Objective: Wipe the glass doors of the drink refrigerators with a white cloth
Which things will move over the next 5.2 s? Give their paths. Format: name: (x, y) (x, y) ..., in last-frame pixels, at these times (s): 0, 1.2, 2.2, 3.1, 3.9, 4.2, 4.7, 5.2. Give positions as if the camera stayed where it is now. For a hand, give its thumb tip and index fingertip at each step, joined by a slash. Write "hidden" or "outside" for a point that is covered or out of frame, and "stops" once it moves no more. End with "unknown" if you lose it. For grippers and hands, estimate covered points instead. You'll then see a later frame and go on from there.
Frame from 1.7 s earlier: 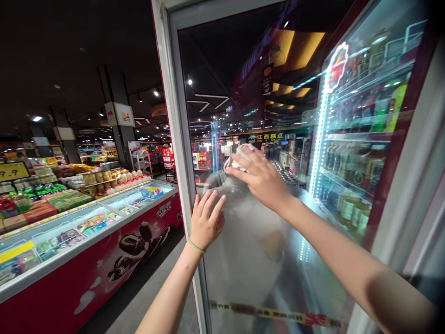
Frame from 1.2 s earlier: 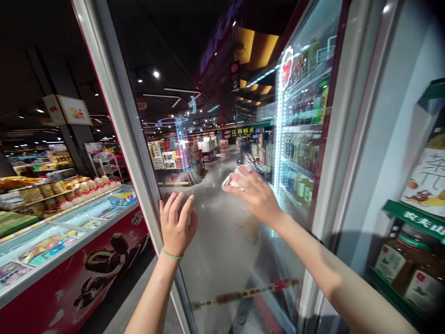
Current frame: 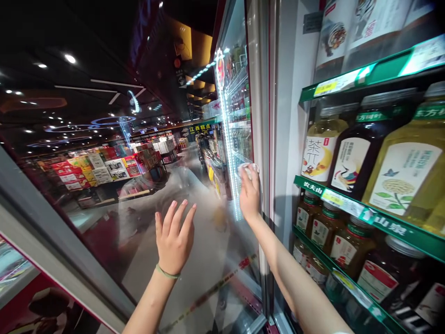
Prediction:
white cloth: (249, 173) (243, 193) (253, 200) (225, 206) (203, 211) (177, 212) (168, 215) (153, 195)
glass refrigerator door: (177, 181) (184, 180) (195, 180) (178, 179) (165, 189) (160, 184) (154, 191) (162, 199)
left hand: (188, 221)/(197, 206) (199, 221)/(207, 207) (212, 222)/(221, 209) (162, 239)/(162, 223) (149, 256)/(143, 239) (138, 265)/(138, 245) (128, 277)/(135, 257) (134, 285)/(147, 270)
right hand: (238, 187)/(232, 173) (240, 199)/(238, 186) (244, 213)/(241, 200) (226, 213)/(220, 202) (201, 219)/(189, 210) (183, 220)/(167, 212) (172, 222)/(153, 215) (157, 212)/(132, 206)

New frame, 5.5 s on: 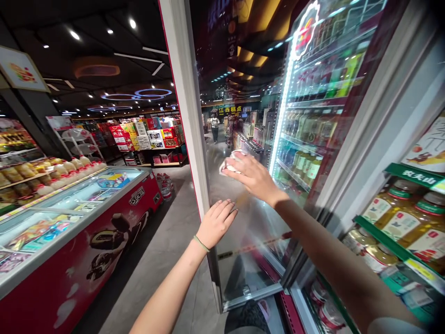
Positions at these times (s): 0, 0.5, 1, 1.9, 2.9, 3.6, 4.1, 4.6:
white cloth: (231, 163) (232, 166) (223, 166) (221, 187) (236, 190) (270, 199) (309, 197) (316, 202)
left hand: (230, 216)/(237, 211) (225, 221)/(235, 215) (204, 210)/(205, 194) (204, 211)/(200, 194) (224, 213)/(230, 198) (239, 219)/(246, 206) (241, 217)/(246, 205) (239, 214)/(244, 201)
right hand: (240, 167)/(220, 164) (236, 174)/(218, 171) (226, 183)/(211, 174) (222, 203)/(210, 194) (240, 197)/(230, 189) (273, 203)/(270, 192) (294, 206)/(298, 195) (305, 205)/(313, 197)

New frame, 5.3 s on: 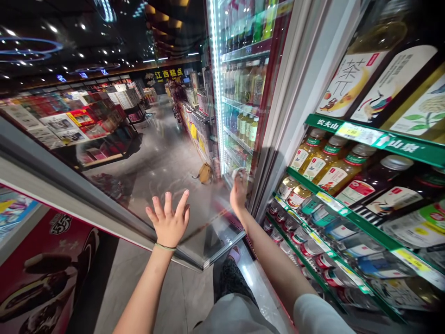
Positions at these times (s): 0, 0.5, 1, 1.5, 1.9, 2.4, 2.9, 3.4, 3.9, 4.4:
white cloth: (239, 174) (239, 183) (216, 192) (211, 187) (225, 196) (210, 193) (206, 209) (223, 196) (185, 206) (170, 207)
glass refrigerator door: (177, 125) (177, 127) (177, 131) (177, 133) (181, 134) (181, 137) (182, 139) (178, 145) (178, 144) (169, 139)
left hand: (187, 207)/(187, 194) (186, 209)/(187, 196) (179, 215)/(182, 201) (176, 227)/(182, 211) (179, 237)/(186, 219) (179, 241)/(186, 222) (183, 246)/(189, 228) (182, 262)/(191, 255) (159, 242)/(167, 235) (140, 244)/(129, 238)
right hand: (234, 185)/(233, 175) (230, 190)/(229, 178) (214, 197)/(210, 185) (210, 200)/(203, 189) (215, 199)/(209, 195) (209, 204)/(204, 198) (210, 217)/(201, 209) (216, 214)/(210, 199) (196, 208)/(180, 206) (179, 218)/(160, 216)

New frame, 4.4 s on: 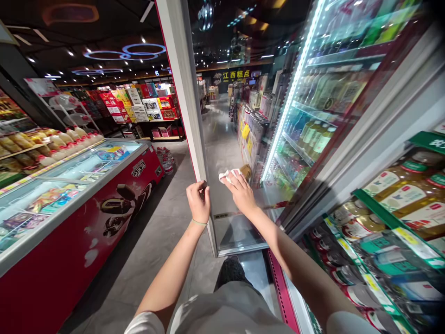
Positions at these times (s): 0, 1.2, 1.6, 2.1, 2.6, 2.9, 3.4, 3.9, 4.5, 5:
white cloth: (229, 175) (237, 188) (241, 193) (281, 189) (295, 189) (296, 190) (295, 180) (233, 167) (217, 164) (228, 141)
glass refrigerator door: (254, 121) (257, 119) (254, 119) (259, 120) (263, 118) (261, 116) (261, 115) (254, 114) (248, 111) (254, 111)
left hand: (207, 188)/(203, 181) (204, 198)/(202, 185) (228, 185)/(241, 176) (232, 189)/(246, 180) (233, 190)/(249, 182) (233, 187)/(247, 179) (221, 174)/(236, 166) (208, 176)/(217, 167) (201, 181)/(208, 169) (205, 187)/(211, 173)
right hand: (232, 187)/(221, 179) (240, 197)/(232, 186) (242, 201)/(237, 190) (266, 200)/(274, 186) (279, 197)/(294, 186) (280, 198)/(292, 186) (276, 186)/(283, 171) (236, 180)/(226, 171) (220, 178)/(211, 170) (231, 154)/(220, 142)

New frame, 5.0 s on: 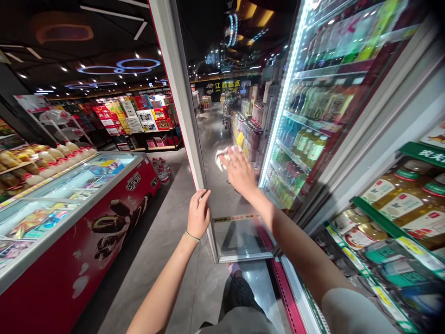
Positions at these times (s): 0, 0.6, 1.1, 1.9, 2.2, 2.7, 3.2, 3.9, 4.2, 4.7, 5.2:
white cloth: (226, 157) (245, 176) (256, 207) (285, 195) (289, 189) (271, 192) (310, 174) (229, 185) (220, 148) (240, 155) (262, 184)
glass refrigerator door: (250, 128) (248, 127) (250, 123) (246, 129) (241, 131) (246, 133) (249, 134) (266, 135) (267, 134) (266, 133) (260, 131)
left hand: (205, 205)/(211, 191) (216, 213)/(223, 198) (233, 207)/(243, 190) (244, 209)/(239, 195) (243, 209)/(238, 195) (243, 209)/(241, 195) (245, 212)/(242, 197) (225, 209)/(225, 193) (212, 213)/(209, 197) (216, 208)/(214, 193) (236, 203)/(238, 188)
right hand: (229, 170)/(218, 158) (245, 184)/(238, 174) (256, 211)/(248, 203) (283, 204)/(284, 193) (281, 199)/(289, 186) (271, 198)/(270, 187) (294, 180)/(304, 170) (236, 190)/(224, 187) (227, 169)/(211, 163) (247, 169)/(233, 162) (270, 189)/(257, 186)

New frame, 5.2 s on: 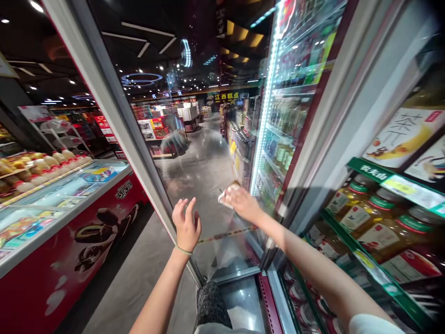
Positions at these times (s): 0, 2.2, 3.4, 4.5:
white cloth: (227, 196) (270, 221) (236, 229) (228, 197)
left hand: (196, 214)/(195, 199) (223, 228)/(225, 215) (212, 234)/(221, 223) (198, 231)/(204, 217)
right hand: (235, 201)/(222, 197) (269, 217)/(278, 215) (241, 232)/(239, 227) (226, 210)/(219, 207)

